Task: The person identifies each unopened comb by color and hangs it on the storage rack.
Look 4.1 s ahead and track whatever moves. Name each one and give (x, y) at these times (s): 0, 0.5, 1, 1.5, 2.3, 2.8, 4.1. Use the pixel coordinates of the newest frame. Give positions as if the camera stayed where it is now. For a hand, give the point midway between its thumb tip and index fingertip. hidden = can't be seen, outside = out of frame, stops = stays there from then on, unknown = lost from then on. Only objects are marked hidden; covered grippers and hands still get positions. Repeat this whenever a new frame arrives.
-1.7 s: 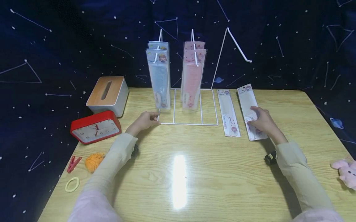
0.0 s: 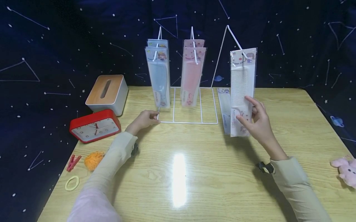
white comb in clear packaging: (243, 93) (231, 75) (229, 70) stops
white comb in clear packaging: (227, 111) (227, 111) (227, 111) (227, 111) (237, 117) (253, 104) (238, 93)
right hand: (245, 107) (233, 90) (230, 94) (228, 111) (240, 118) (257, 110) (241, 106)

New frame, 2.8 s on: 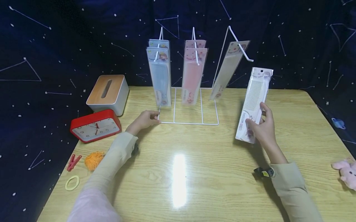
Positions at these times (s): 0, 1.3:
white comb in clear packaging: (254, 105) (240, 94)
right hand: (258, 112) (242, 107)

